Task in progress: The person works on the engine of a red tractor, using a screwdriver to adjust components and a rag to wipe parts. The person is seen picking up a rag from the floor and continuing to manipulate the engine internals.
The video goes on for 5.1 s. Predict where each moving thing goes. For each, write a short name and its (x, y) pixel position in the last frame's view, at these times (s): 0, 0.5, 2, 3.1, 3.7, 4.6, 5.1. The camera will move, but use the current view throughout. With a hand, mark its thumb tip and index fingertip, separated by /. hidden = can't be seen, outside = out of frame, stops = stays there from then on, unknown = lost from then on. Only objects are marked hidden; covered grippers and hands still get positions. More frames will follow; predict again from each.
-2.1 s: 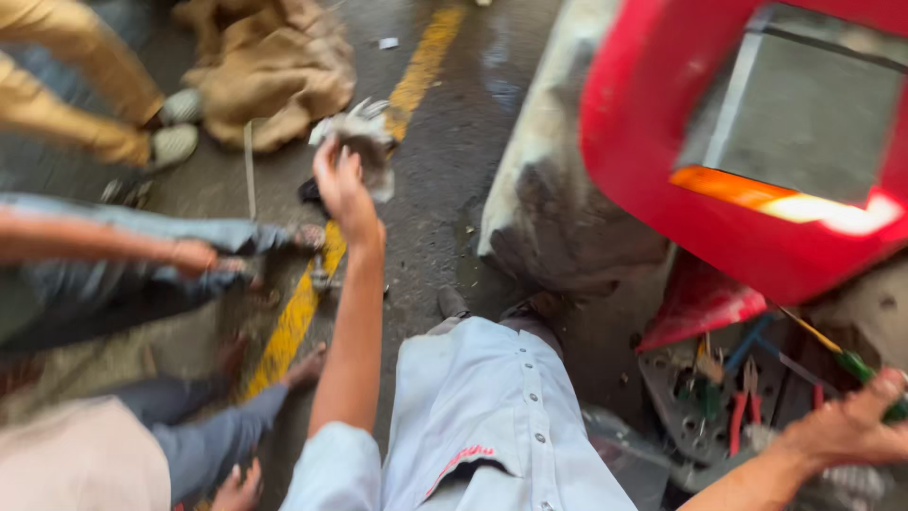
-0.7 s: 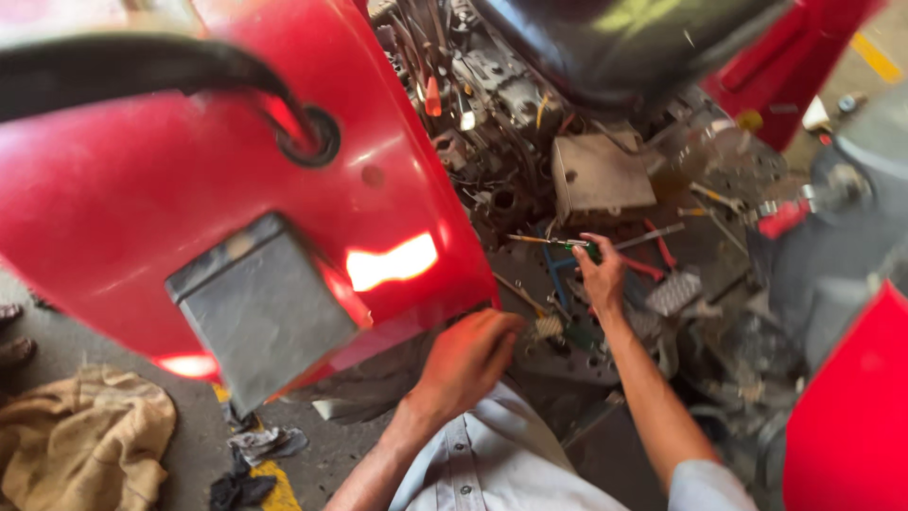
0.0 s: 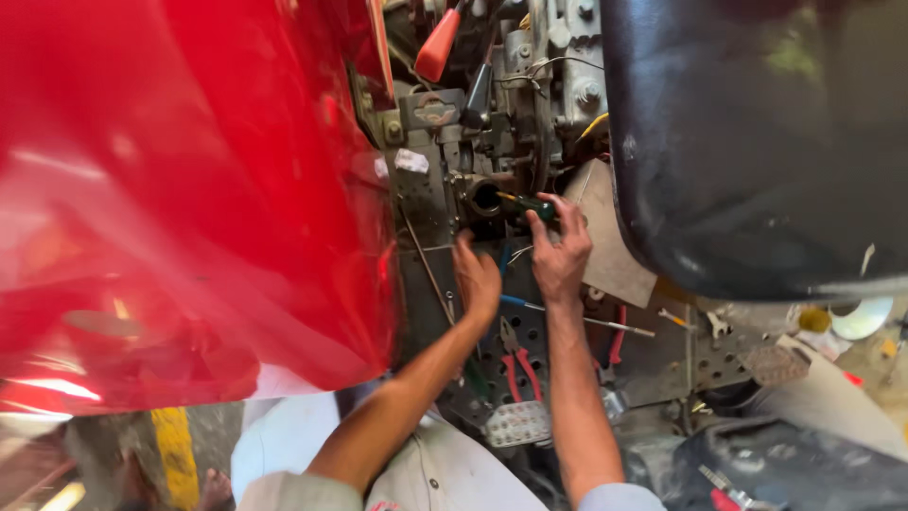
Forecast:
green-handled screwdriver: (522, 203) (508, 216) (494, 211) (508, 223) (497, 227) (506, 217) (529, 240)
left hand: (484, 253)/(466, 233) (468, 238)/(457, 213) stops
right hand: (531, 213)/(543, 198) (502, 219)/(509, 202) (498, 218)/(498, 204) (500, 221)/(511, 213) (489, 228)/(498, 216) (498, 211)/(506, 211) (538, 244)/(545, 245)

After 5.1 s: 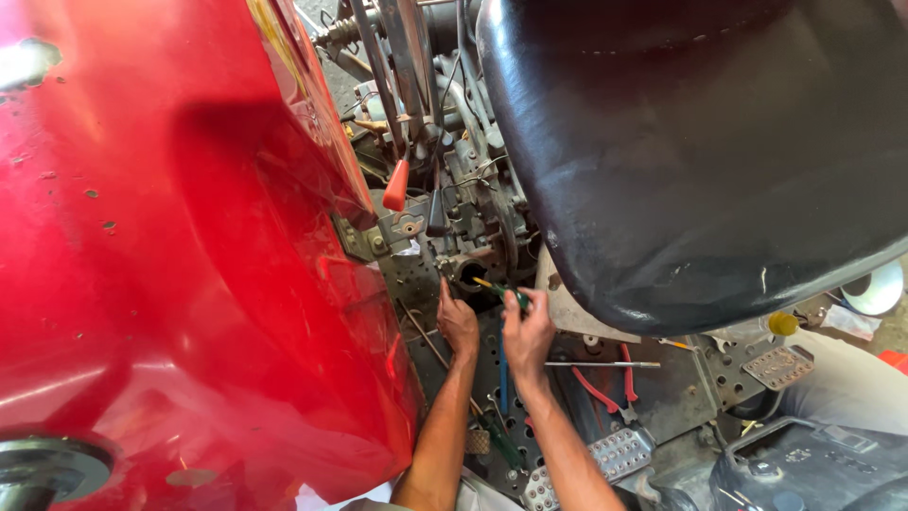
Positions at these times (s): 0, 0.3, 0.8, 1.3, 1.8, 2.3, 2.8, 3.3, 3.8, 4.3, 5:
green-handled screwdriver: (501, 291) (541, 309) (566, 332) (568, 381) outside outside outside outside (87, 485) (114, 474) outside
light grey rag: hidden hidden hidden hidden (126, 461) (126, 461) (126, 461) (126, 461) (126, 461) (121, 459) outside
left hand: (456, 300)/(441, 277) (455, 301)/(440, 278) (468, 315)/(447, 292) (502, 393)/(511, 365) outside outside outside outside (157, 465)/(153, 460) (157, 460)/(157, 458) outside
right hand: (509, 293)/(517, 292) (582, 322)/(579, 327) (616, 343)/(606, 352) (624, 405)/(606, 412) outside outside outside outside (84, 492)/(94, 493) (111, 482)/(120, 483) outside

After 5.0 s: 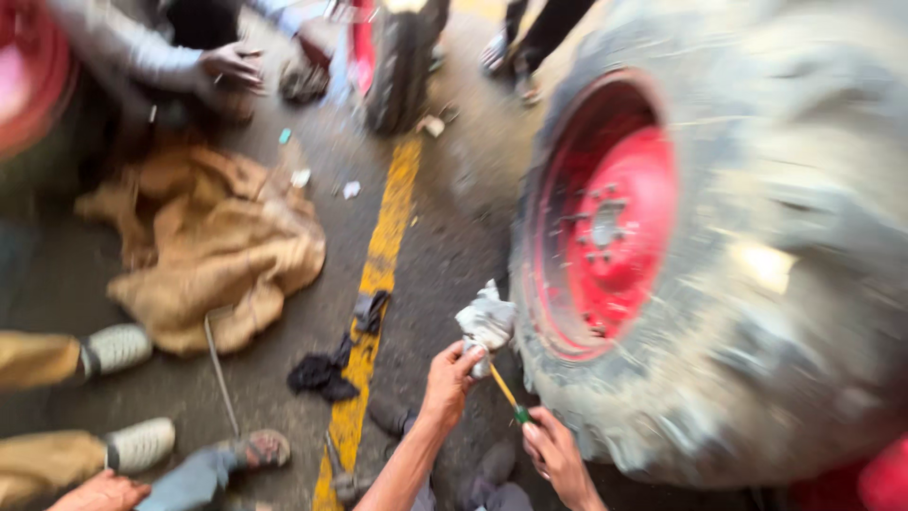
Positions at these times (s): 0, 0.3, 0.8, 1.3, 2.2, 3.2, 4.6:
green-handled screwdriver: (516, 407) outside outside outside outside outside hidden
light grey rag: (484, 324) (484, 387) outside outside outside (887, 215) outside
left hand: (482, 352)/(486, 350) (519, 377)/(522, 384) outside outside outside (901, 203)/(879, 199) outside/(902, 184)
right hand: (531, 429)/(523, 431) outside outside outside outside outside outside/(905, 179)

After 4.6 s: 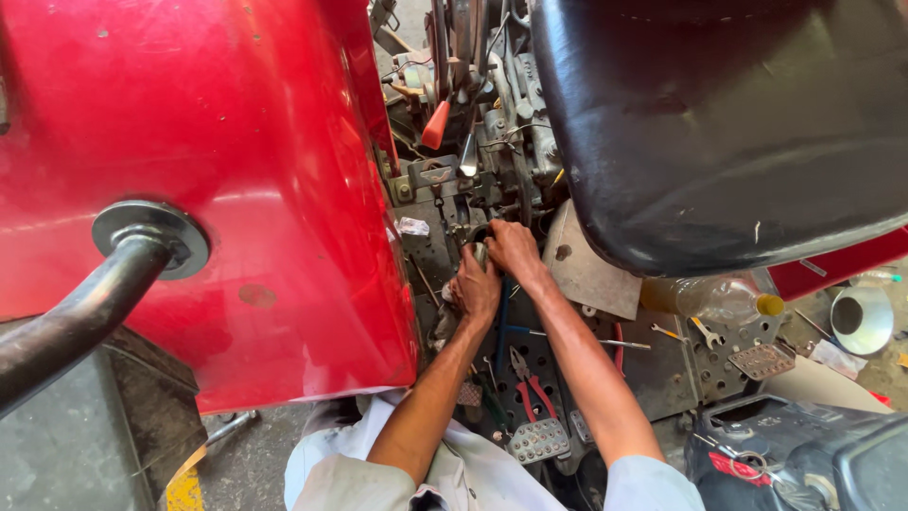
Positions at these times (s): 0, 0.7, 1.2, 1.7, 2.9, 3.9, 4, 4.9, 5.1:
green-handled screwdriver: hidden (495, 236) (495, 233) (495, 229) (508, 247) (504, 253) (501, 252) hidden hidden
light grey rag: (468, 267) (470, 268) (455, 306) (478, 258) (485, 257) (481, 251) (481, 249) (472, 259) (468, 258)
right hand: (488, 239)/(491, 232) (497, 235)/(503, 230) (484, 239)/(489, 239) (500, 227)/(507, 226) (515, 245)/(520, 238) (510, 258)/(515, 252) (505, 250)/(507, 245) (486, 236)/(492, 238) (480, 241)/(486, 239)

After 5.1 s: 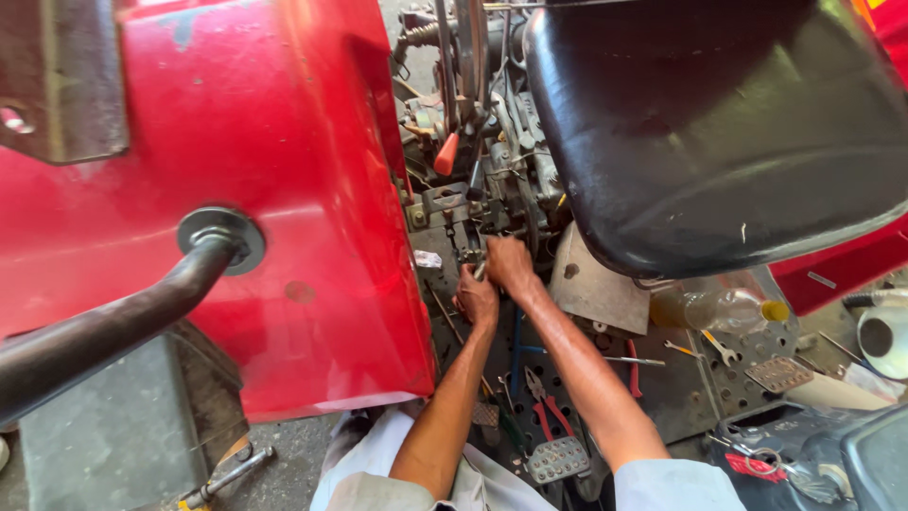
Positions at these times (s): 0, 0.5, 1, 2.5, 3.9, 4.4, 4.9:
right hand: (488, 253)/(493, 251) (487, 257)/(494, 254) (507, 256)/(515, 255) (488, 249)/(501, 235) (495, 260)/(505, 258) (508, 244)/(516, 250) (489, 248)/(496, 249)

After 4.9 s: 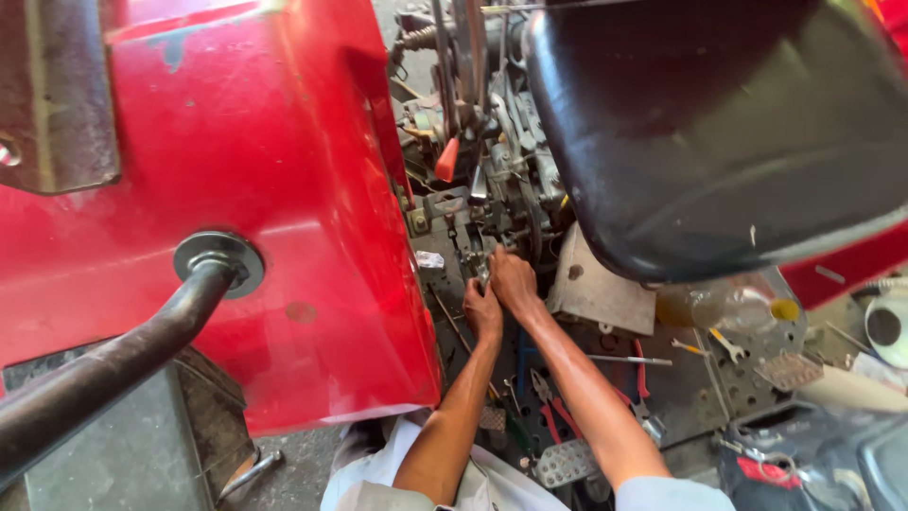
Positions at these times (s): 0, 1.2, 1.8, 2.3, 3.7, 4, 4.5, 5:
light grey rag: (481, 277) (488, 290) (493, 287) (496, 286) (491, 285) (494, 293) (481, 294) (466, 251)
left hand: (488, 285)/(483, 288) (490, 293)/(494, 290) (501, 302)/(500, 313) (516, 308)/(508, 311) (505, 298)/(499, 303) (502, 305)/(499, 310) (487, 280)/(481, 278) (477, 246)/(470, 246)
right hand: (491, 257)/(499, 258) (496, 265)/(509, 253) (496, 267)/(504, 260) (505, 265)/(514, 254) (491, 257)/(500, 245) (502, 263)/(509, 247) (487, 264)/(492, 251) (501, 254)/(509, 241)

